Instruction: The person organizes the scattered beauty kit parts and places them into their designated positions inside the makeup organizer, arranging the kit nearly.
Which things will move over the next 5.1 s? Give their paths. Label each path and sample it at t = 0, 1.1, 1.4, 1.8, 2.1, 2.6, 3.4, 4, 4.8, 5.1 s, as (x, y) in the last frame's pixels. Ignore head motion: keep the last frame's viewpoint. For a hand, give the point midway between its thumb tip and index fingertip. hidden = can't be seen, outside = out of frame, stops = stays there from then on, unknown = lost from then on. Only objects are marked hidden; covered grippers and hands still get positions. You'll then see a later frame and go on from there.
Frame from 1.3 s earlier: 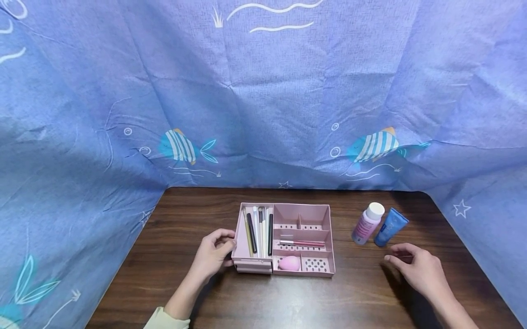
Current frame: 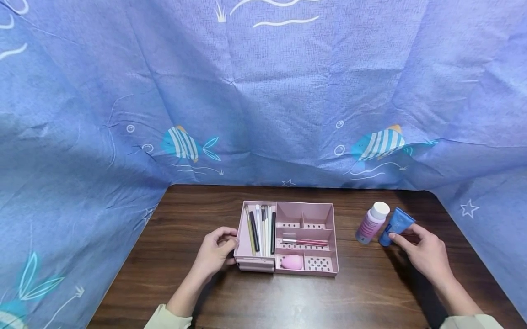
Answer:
blue cosmetic tube: (397, 226) (402, 227) (391, 226) (366, 220) (348, 216) (325, 208) (296, 206) (288, 211) stops
right hand: (398, 235) (403, 235) (392, 234) (368, 228) (348, 223) (325, 214) (297, 211) (290, 217) stops

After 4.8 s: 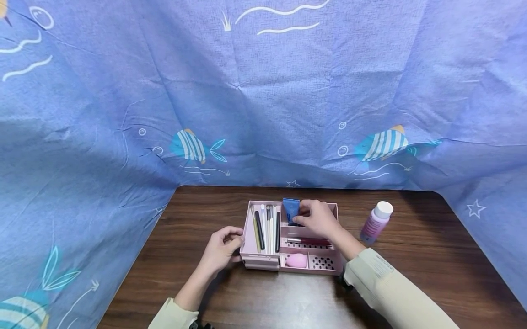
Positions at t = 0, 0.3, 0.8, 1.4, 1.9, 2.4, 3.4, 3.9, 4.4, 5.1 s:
right hand: (294, 217) (297, 218) (299, 218) (308, 216) (318, 221) (334, 228) (372, 240) (383, 234) (382, 229) (378, 225)

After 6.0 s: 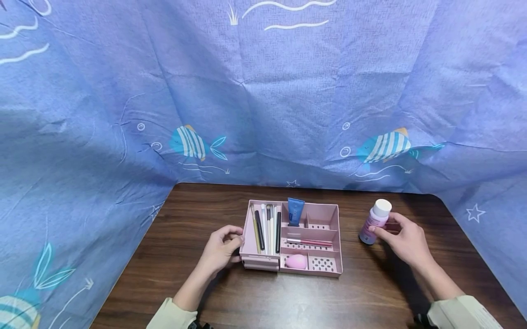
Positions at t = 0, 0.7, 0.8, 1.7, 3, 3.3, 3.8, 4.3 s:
pink bottle with white cap: (375, 222) (365, 210) (362, 208) (348, 200) (329, 206) (326, 208) (324, 213) (322, 217)
right hand: (379, 224) (368, 210) (365, 208) (351, 199) (333, 206) (329, 208) (326, 210) (324, 213)

